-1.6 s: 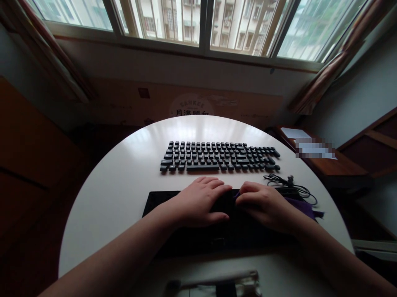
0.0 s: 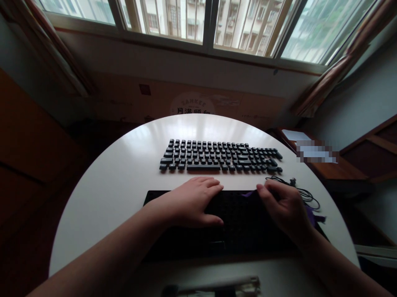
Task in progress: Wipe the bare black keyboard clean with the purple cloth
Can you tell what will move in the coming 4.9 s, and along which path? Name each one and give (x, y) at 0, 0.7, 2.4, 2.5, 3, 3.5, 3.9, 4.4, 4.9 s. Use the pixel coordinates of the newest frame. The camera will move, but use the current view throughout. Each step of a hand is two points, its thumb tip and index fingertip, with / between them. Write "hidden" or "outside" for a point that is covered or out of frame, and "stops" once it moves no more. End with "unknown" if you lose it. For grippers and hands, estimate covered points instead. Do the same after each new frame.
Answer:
purple cloth: (282, 205) (262, 200) (266, 182) (250, 192) (243, 195) (282, 216) (267, 221) (294, 193) (269, 199)
left hand: (221, 226)/(225, 188) (225, 210)/(238, 203) (226, 188)/(222, 191) (227, 190)/(225, 189) (259, 234)/(261, 227) (227, 189)/(233, 190) (231, 206)/(229, 207) (213, 202)/(213, 202) (211, 207)/(213, 194)
right hand: (258, 186)/(267, 202) (271, 183)/(270, 199) unknown

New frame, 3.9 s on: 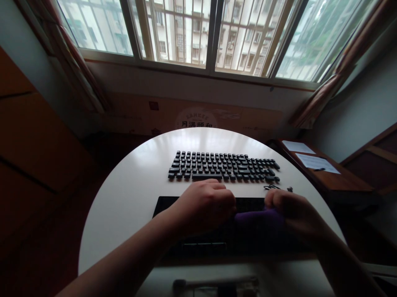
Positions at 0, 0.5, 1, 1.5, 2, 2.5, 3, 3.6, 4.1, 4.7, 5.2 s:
purple cloth: (262, 221) (287, 199) (266, 204) (258, 208) (260, 207) (308, 198) (261, 201) (247, 206) (252, 202) (263, 207) (268, 208)
left hand: (231, 208)/(230, 210) (217, 206)/(216, 207) (214, 211)/(216, 200) (215, 213)/(212, 204) (215, 213)/(212, 203) (215, 213)/(214, 202) stops
right hand: (268, 214)/(286, 218) (297, 178)/(300, 188) (246, 207)/(243, 207) (233, 209)/(227, 206) (236, 203)/(231, 197) (319, 178)/(324, 189) (256, 200)/(249, 200) (253, 208)/(240, 203) (251, 207)/(244, 204) (246, 214)/(238, 216) unknown

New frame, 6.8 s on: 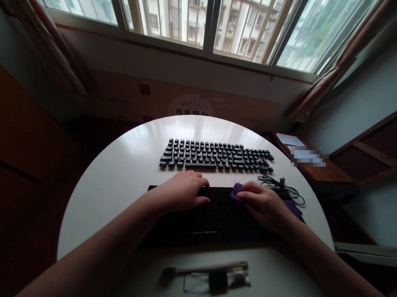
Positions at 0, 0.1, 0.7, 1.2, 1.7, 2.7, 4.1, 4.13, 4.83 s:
purple cloth: (264, 200) (263, 199) (298, 194) (309, 229) (328, 239) (259, 216) (258, 216) (258, 216) (303, 271)
left hand: (208, 201)/(207, 192) (208, 201)/(207, 191) (208, 201)/(207, 191) (212, 210)/(215, 185) (212, 209)/(215, 185) (224, 221)/(232, 189) (235, 233)/(237, 194) stops
right hand: (244, 201)/(236, 198) (244, 203)/(234, 201) (310, 180)/(301, 188) (330, 218)/(316, 230) (352, 209)/(338, 227) (256, 191)/(256, 195) (265, 229)/(254, 225) (265, 230)/(255, 226) (336, 286)/(312, 276)

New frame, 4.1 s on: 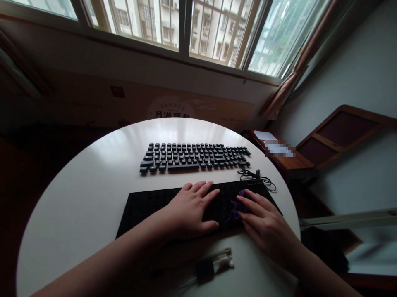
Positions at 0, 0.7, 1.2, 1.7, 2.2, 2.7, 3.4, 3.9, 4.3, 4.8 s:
purple cloth: (238, 207) (274, 246) (331, 241) (272, 198) (264, 196) (257, 186) (234, 191) (232, 197) (235, 197) (244, 210)
left hand: (218, 226)/(219, 190) (217, 227)/(219, 191) (216, 227)/(220, 191) (213, 228)/(219, 191) (212, 229)/(218, 191) (179, 163)/(177, 153) (217, 198)/(217, 189) (219, 194)/(215, 200) (224, 204)/(221, 208) (229, 220)/(232, 218)
right hand: (245, 218)/(236, 217) (296, 251)/(281, 248) (350, 239)/(302, 202) (262, 184)/(256, 184) (246, 180)/(241, 168) (246, 170)/(242, 168) (240, 185)/(239, 182) (244, 182)/(235, 184) (241, 189)/(238, 192) (251, 212)/(245, 213)

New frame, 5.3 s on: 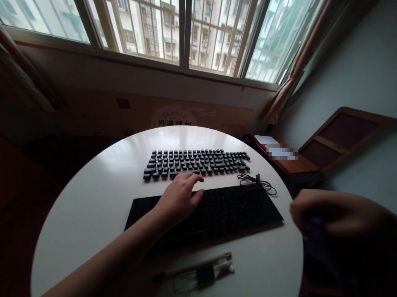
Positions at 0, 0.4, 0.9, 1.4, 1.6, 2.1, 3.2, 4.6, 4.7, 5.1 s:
purple cloth: (319, 243) (265, 217) (264, 218) (264, 219) (262, 219) (262, 220) (275, 218) (271, 219) stops
left hand: (202, 190)/(204, 183) (202, 198)/(203, 180) (204, 199)/(204, 185) (203, 198)/(204, 186) (203, 197)/(204, 187) (203, 197)/(205, 188) (203, 196)/(204, 191) stops
right hand: (301, 232)/(303, 232) (241, 194)/(239, 190) (238, 196)/(233, 190) (236, 192)/(231, 189) (237, 192)/(231, 189) (235, 191)/(228, 186) (257, 198)/(259, 195) (242, 194)/(234, 188) (242, 194)/(234, 188) (240, 191)/(234, 188)

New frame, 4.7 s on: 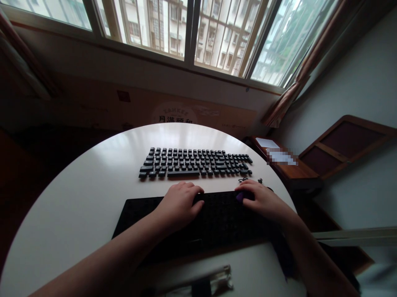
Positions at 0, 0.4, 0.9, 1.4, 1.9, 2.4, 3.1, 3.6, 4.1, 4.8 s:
purple cloth: (274, 229) (272, 230) (272, 232) (269, 221) (271, 226) (269, 226) (271, 228) (269, 229) (354, 285) (281, 191)
right hand: (243, 199)/(235, 193) (242, 196)/(235, 192) (243, 197)/(235, 192) (257, 181)/(254, 179) (257, 203)/(259, 203) (250, 197)/(243, 189) (253, 204)/(239, 182) (261, 215)/(256, 201) (343, 254)/(341, 245) (269, 187)/(268, 195)

